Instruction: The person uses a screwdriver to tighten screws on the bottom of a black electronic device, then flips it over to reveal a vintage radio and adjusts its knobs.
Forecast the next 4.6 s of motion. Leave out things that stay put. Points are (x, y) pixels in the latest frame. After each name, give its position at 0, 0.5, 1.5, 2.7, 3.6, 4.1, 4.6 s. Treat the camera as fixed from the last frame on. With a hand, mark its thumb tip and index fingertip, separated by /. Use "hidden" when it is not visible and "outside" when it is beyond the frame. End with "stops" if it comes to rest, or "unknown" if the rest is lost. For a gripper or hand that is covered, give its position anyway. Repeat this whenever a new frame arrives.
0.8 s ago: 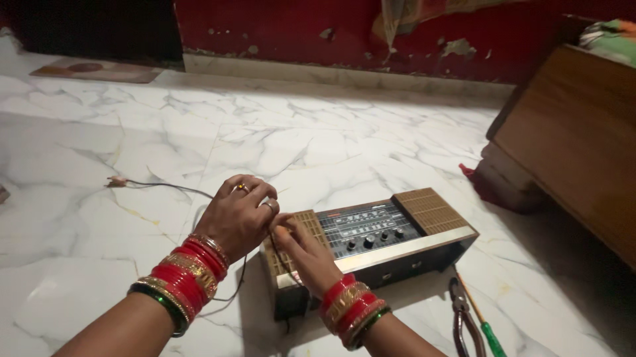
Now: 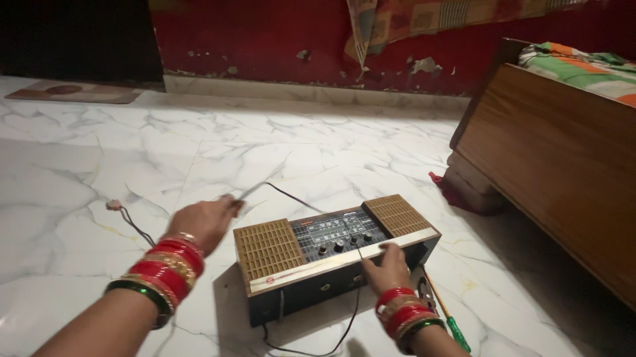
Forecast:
black power cord with plug: (313, 208) (322, 221) (346, 215) (425, 220) (417, 239) (407, 265) (407, 265)
left hand: (239, 208)/(229, 216) (314, 228)/(294, 228) (189, 196)/(187, 203) (282, 238)/(276, 228) (277, 247)/(265, 219) (278, 255)/(263, 230) (277, 260)/(256, 239)
right hand: (365, 260)/(381, 245) (321, 238)/(336, 214) (443, 258)/(444, 261) (399, 224)/(398, 224) (416, 253)/(414, 256) (351, 259)/(362, 277) (299, 279)/(357, 280)

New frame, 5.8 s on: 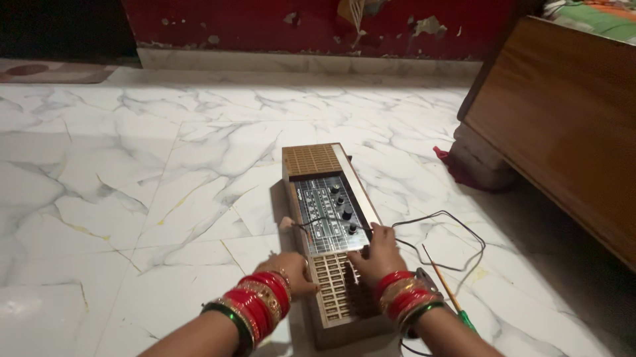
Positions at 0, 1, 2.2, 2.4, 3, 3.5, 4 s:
vintage brown and black radio: (330, 233) (325, 225) (277, 246) (281, 245) (279, 248) (281, 251) (290, 251)
left hand: (318, 291)/(304, 289) (272, 236)/(303, 209) (259, 288)/(273, 214) (263, 286)/(272, 208) (252, 290)/(282, 217) (257, 293)/(280, 218) (298, 300)/(295, 225)
right hand: (350, 255)/(373, 224) (355, 205)/(373, 212) (288, 211)/(303, 211) (294, 211)/(301, 204) (299, 271)/(316, 232) (299, 304)/(300, 253) (343, 297)/(323, 277)

